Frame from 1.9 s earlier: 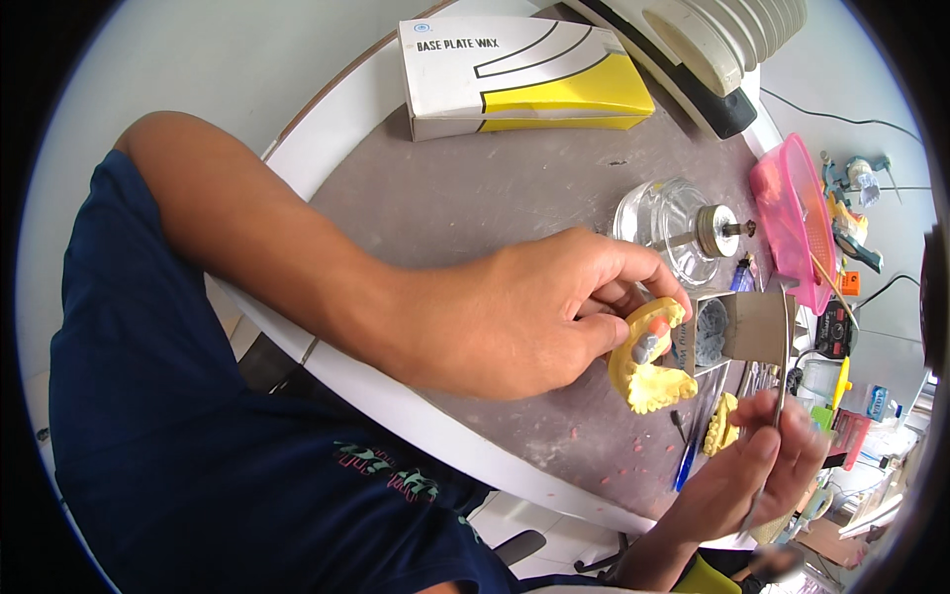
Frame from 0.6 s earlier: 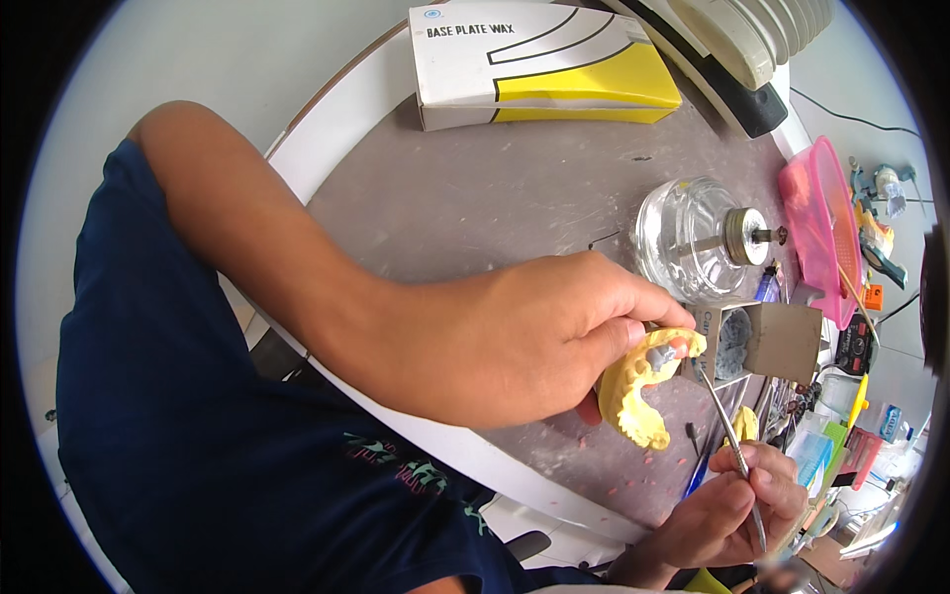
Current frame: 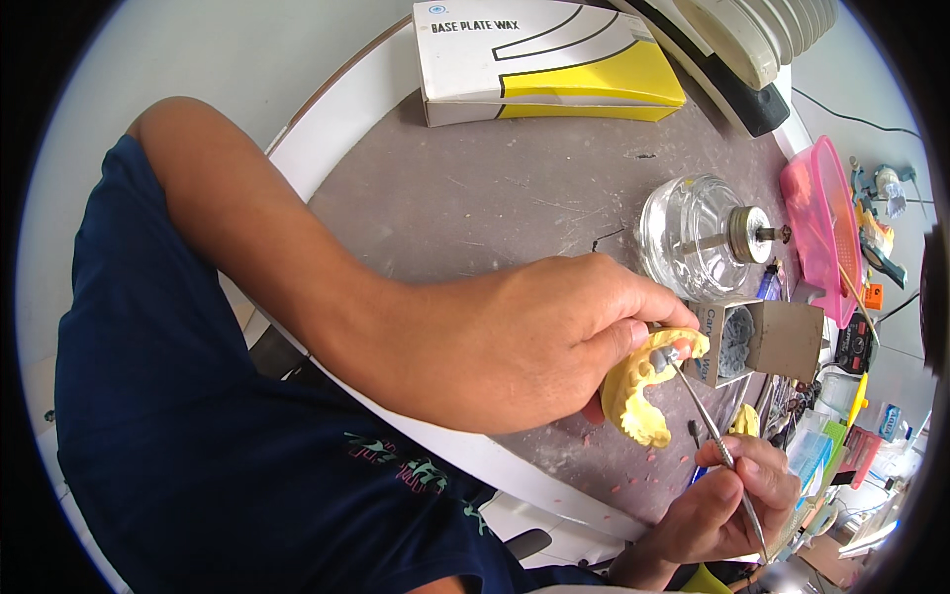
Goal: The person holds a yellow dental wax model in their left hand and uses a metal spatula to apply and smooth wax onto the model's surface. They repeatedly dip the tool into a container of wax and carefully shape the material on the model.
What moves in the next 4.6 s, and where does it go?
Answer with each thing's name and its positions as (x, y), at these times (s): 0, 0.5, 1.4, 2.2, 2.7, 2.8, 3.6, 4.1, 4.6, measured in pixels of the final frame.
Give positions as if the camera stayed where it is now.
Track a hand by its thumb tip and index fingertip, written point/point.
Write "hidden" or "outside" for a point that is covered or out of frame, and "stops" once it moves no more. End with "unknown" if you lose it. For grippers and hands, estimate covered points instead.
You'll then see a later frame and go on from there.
metal wax spatula: (724, 451) (726, 451) (730, 450) (845, 400) (819, 382) (820, 376) (709, 459) stops
left hand: (647, 332)/(671, 350) (648, 333)/(674, 344) (640, 340)/(674, 332) (664, 367)/(681, 340) (628, 427)/(680, 343) (629, 424)/(683, 343) (615, 429)/(690, 329) (623, 423)/(675, 340) (616, 427)/(684, 331)
right hand: (726, 490)/(749, 455) (724, 487)/(744, 456) (729, 480)/(747, 453) (848, 428)/(852, 395) (825, 395)/(829, 380) (825, 394)/(830, 379) (708, 488)/(728, 471) (702, 487)/(723, 467) (698, 478)/(727, 468)

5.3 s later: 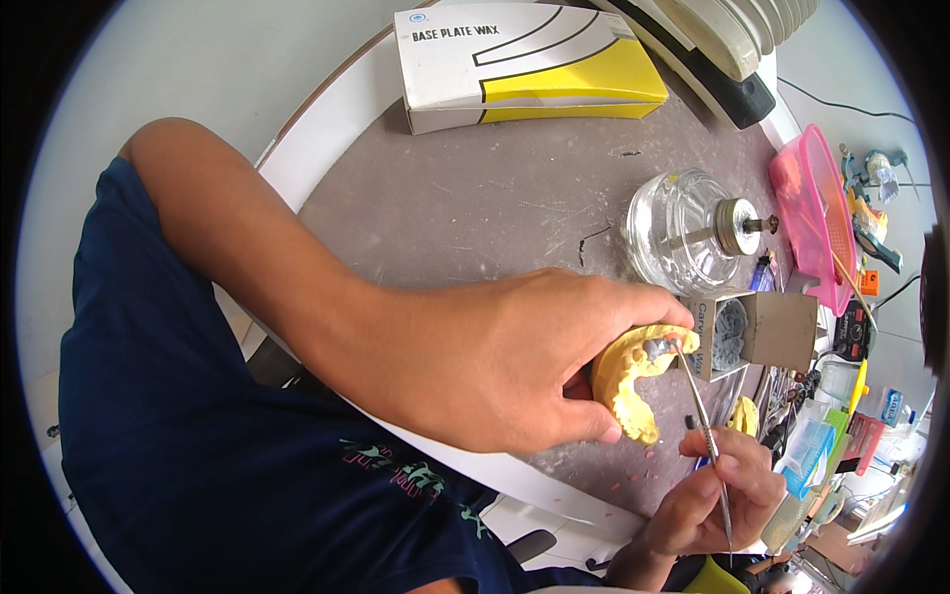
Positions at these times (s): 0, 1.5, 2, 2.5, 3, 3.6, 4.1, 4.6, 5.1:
yellow dental model with gray wax teeth: (626, 377) (625, 384) (625, 383) (627, 381) (633, 381) (634, 381) (632, 378) (644, 387) (661, 388)
metal wax spatula: (712, 447) (713, 464) (719, 461) (732, 465) (802, 430) (827, 355) (825, 353) (834, 383) (735, 453)
left hand: (615, 420)/(662, 337) (588, 429)/(691, 335) (589, 426)/(691, 333) (593, 430)/(687, 333) (625, 428)/(675, 346) (624, 424)/(677, 340) (624, 423)/(667, 346) (646, 438)/(664, 358) (678, 390)/(672, 352)
right hand: (706, 474)/(729, 458) (715, 500)/(732, 473) (724, 491)/(735, 467) (737, 495)/(752, 466) (795, 468)/(818, 438) (833, 391)/(841, 355) (830, 399)/(839, 358) (835, 414)/(844, 376) (723, 475)/(749, 463)

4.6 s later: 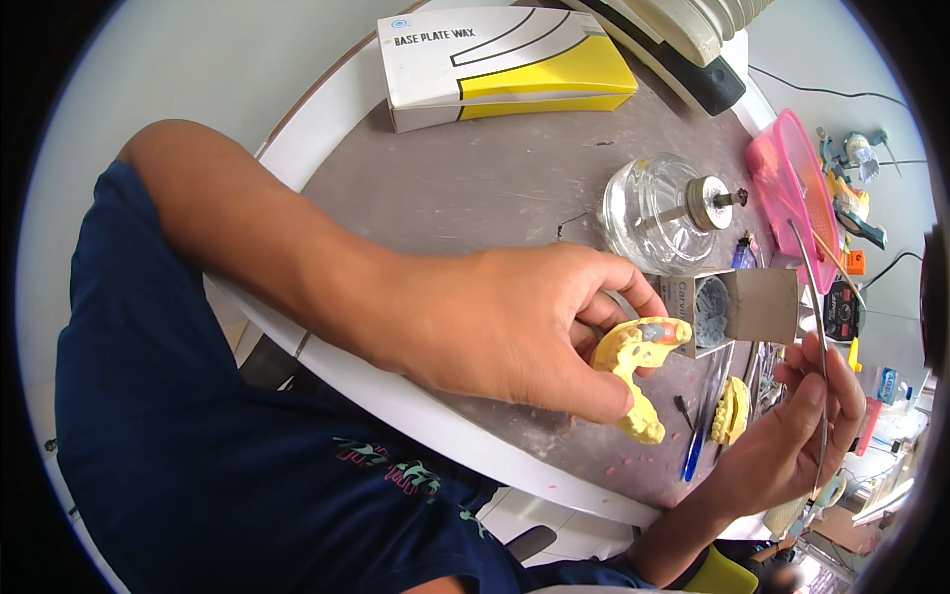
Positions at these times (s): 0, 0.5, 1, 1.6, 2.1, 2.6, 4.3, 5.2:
yellow dental model with gray wax teeth: (632, 365) (649, 365) (652, 365) (652, 367) (652, 369) (652, 369) (651, 370) (641, 364)
metal wax spatula: (822, 353) (729, 430) (715, 428) (715, 428) (717, 428) (720, 429) (717, 429) (780, 428)
left hand: (637, 412)/(650, 338) (664, 362)/(658, 333) (653, 369)/(661, 334) (667, 366)/(654, 361) (669, 369)/(658, 361) (667, 369)/(654, 354) (663, 375)/(656, 369) (652, 396)/(662, 341)
right hand: (826, 383)/(832, 347) (718, 452)/(743, 438) (703, 447)/(726, 433) (711, 445)/(728, 432) (711, 447)/(731, 432) (717, 447)/(735, 434) (712, 449)/(729, 433) (777, 469)/(790, 440)

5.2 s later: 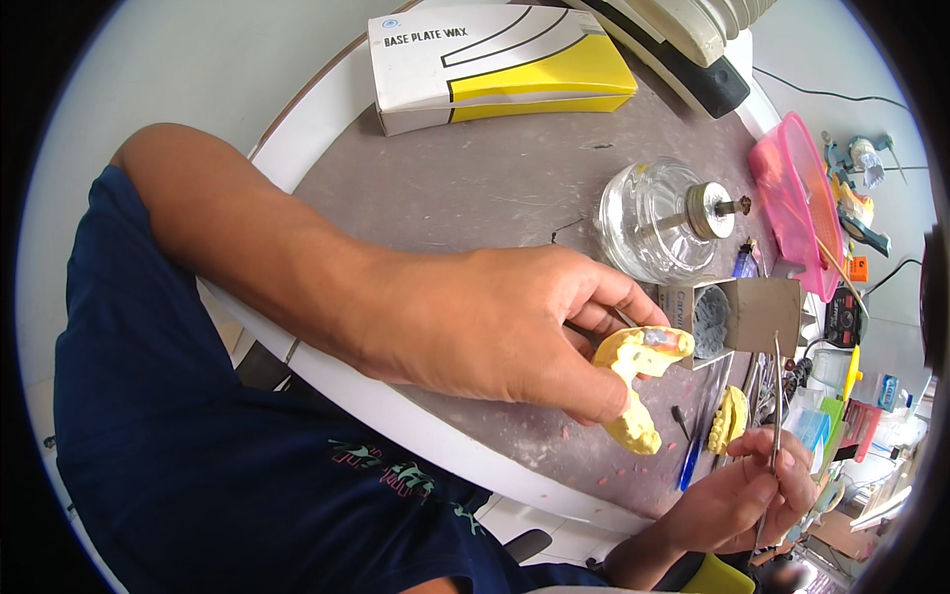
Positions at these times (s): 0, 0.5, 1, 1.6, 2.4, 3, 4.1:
yellow dental model with gray wax teeth: (632, 376) (639, 367) (644, 361) (640, 340) (641, 343) (640, 342) (658, 353)
metal wax spatula: (776, 441) (772, 424) (768, 450) (732, 461) (720, 457) (746, 477) (800, 336)
left hand: (641, 411)/(656, 350) (626, 415)/(663, 343) (603, 409)/(682, 325) (600, 374)/(674, 305) (607, 375)/(668, 301) (612, 378)/(669, 301) (637, 384)/(683, 320)
right hand: (771, 483)/(786, 453) (768, 459)/(783, 428) (756, 481)/(778, 460) (729, 493)/(747, 468) (713, 483)/(732, 464) (735, 496)/(759, 477) (808, 362)/(814, 330)

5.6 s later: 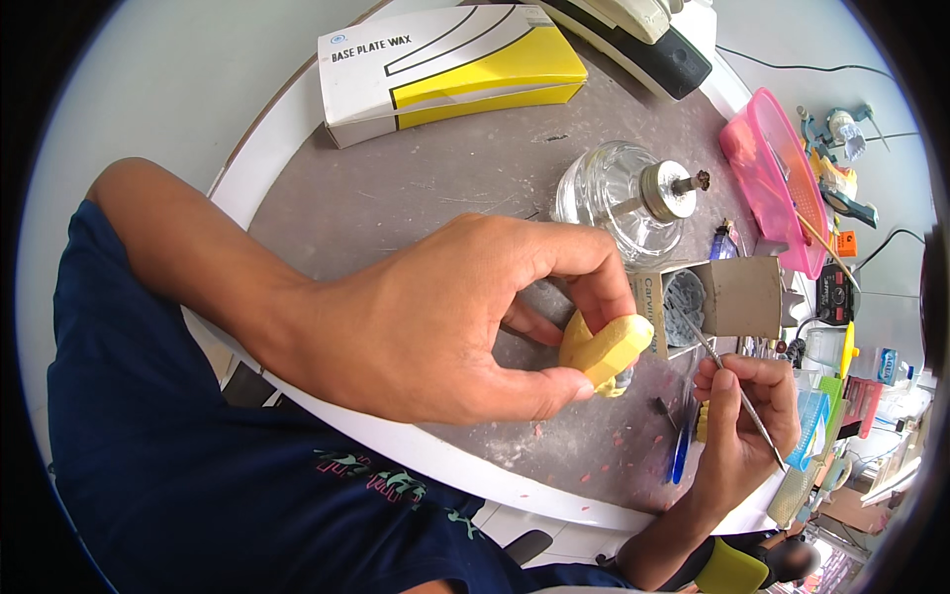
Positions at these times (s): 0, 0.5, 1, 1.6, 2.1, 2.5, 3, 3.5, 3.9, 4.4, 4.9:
yellow dental model with gray wax teeth: (607, 352) (610, 343) (609, 321) (608, 320) (611, 324) (610, 323) (609, 322) (614, 317) (614, 323) (611, 321) (617, 328)
metal wax spatula: (729, 382) (730, 380) (797, 333) (699, 454) (671, 437) (669, 438) (661, 444) (758, 414) (766, 326) (753, 319) (757, 372)
left hand: (576, 388)/(614, 330) (579, 388)/(613, 319) (595, 365)/(613, 301) (593, 366)/(607, 298) (596, 374)/(611, 305) unknown
right hand: (723, 368)/(730, 369) (724, 369)/(731, 370) (814, 358)/(813, 331) (676, 486)/(709, 471) (650, 467)/(681, 449) (653, 468)/(677, 448) (640, 468)/(665, 457) (749, 466)/(769, 429) (769, 360)/(778, 328) (747, 346)/(770, 322) (759, 383)/(769, 374)

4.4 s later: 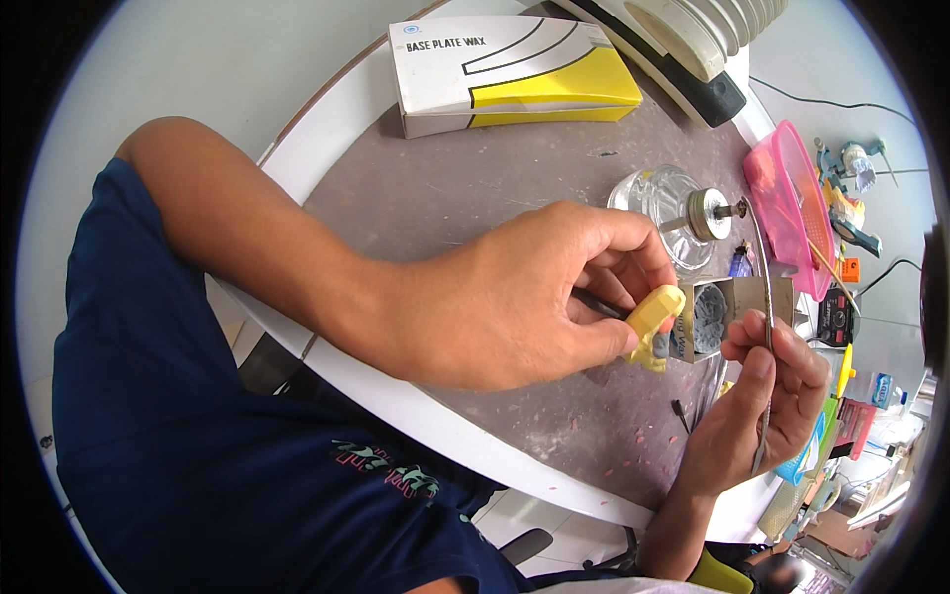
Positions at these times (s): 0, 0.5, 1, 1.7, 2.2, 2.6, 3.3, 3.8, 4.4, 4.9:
metal wax spatula: (769, 330) (765, 380) (735, 380) (735, 382) (735, 380) (779, 383) (708, 432) (698, 426) (695, 424) (689, 428)
left hand: (639, 346)/(669, 301) (647, 371)/(665, 305) stops
right hand: (764, 352)/(783, 334) (768, 389)/(776, 382) (732, 375)/(745, 381) (731, 376)/(742, 380) (730, 373)/(741, 378) (776, 390)/(787, 391) (680, 457)/(715, 447) (677, 451)/(703, 438) (676, 450)/(702, 438) (670, 451)/(696, 442)

